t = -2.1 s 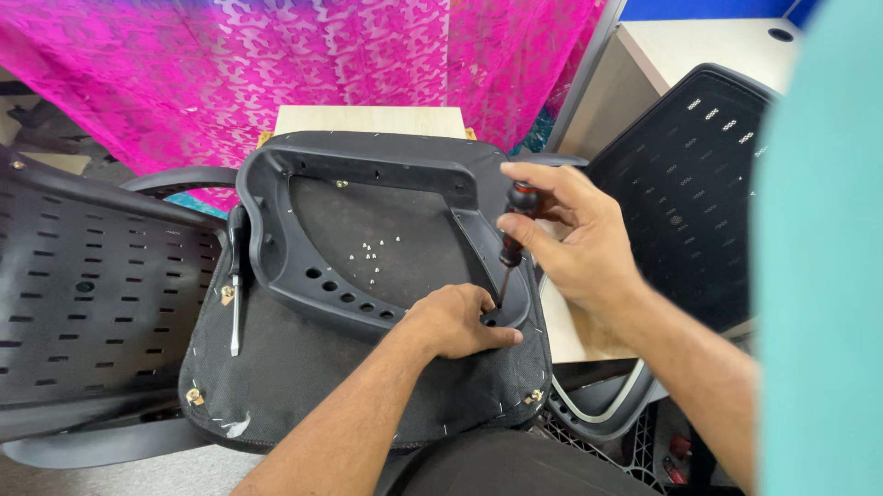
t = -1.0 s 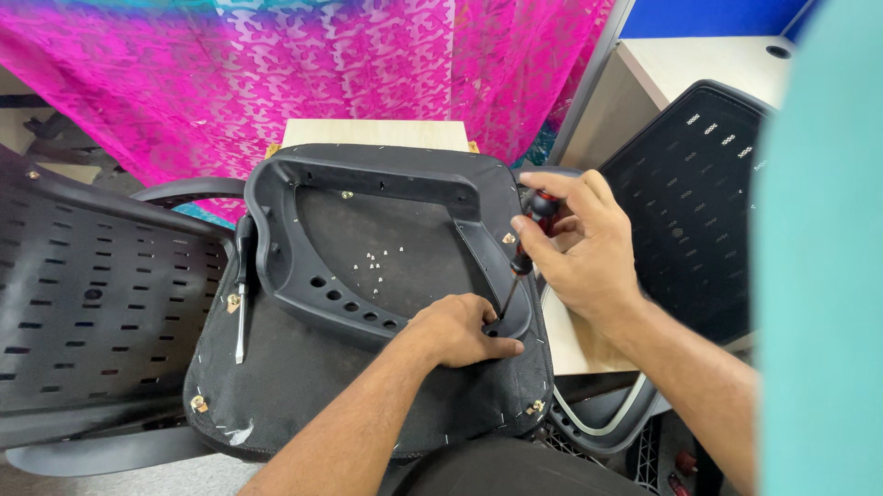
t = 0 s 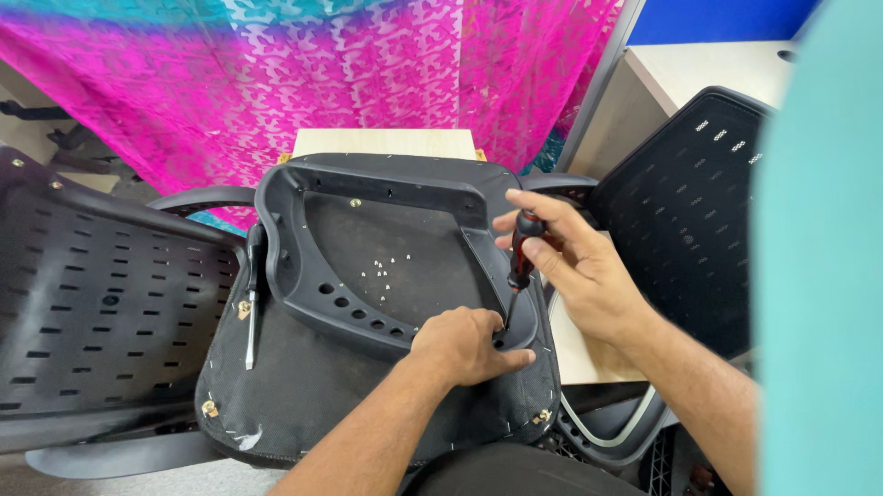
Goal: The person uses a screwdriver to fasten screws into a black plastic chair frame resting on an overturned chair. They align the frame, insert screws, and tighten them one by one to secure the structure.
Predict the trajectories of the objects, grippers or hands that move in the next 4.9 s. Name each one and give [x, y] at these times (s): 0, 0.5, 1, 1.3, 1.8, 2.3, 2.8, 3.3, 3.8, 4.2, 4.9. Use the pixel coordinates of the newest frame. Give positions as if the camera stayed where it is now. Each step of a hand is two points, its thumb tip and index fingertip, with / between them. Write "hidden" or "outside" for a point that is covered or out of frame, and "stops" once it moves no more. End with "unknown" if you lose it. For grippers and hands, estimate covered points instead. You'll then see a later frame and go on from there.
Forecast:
right hand: [528, 252]/[513, 206] [528, 250]/[508, 205] [512, 253]/[506, 205] [519, 261]/[509, 214] [501, 253]/[520, 195] [524, 242]/[548, 192] [518, 255]/[508, 199] [511, 244]/[521, 199] [509, 252]/[524, 200] [510, 247]/[523, 198] [516, 248]/[524, 210]

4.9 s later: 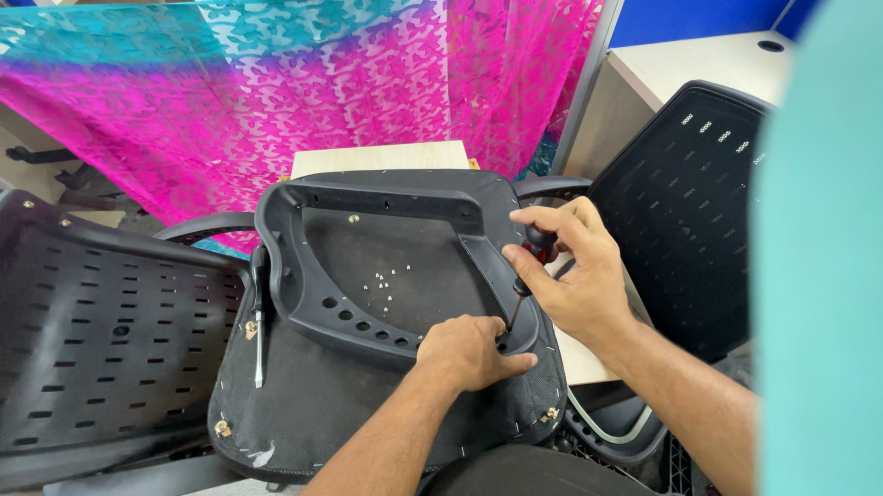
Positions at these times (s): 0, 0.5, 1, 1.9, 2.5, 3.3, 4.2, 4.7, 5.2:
right hand: [513, 249]/[518, 212] [516, 243]/[509, 190] [513, 248]/[504, 198] [512, 258]/[511, 210] [508, 261]/[506, 209] [513, 257]/[503, 204] [524, 257]/[513, 207] stops

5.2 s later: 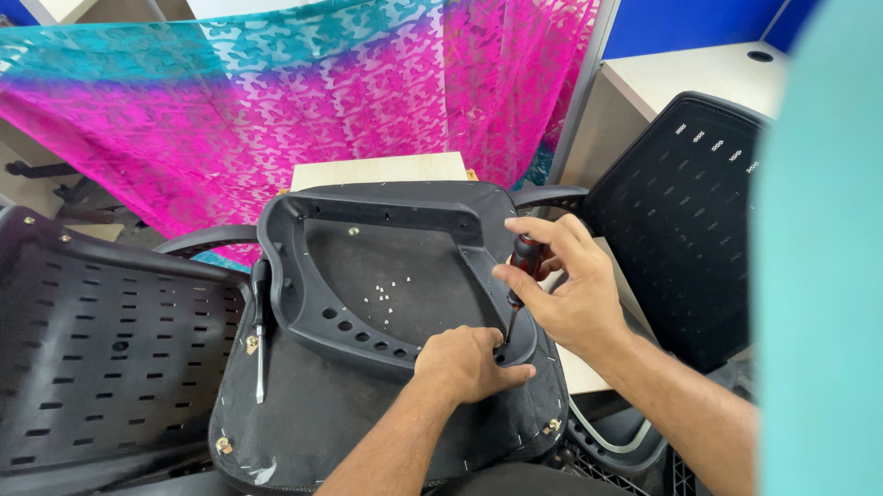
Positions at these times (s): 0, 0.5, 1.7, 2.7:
right hand: [499, 269]/[507, 220] [515, 255]/[513, 202] [505, 256]/[500, 210] [529, 256]/[545, 207]

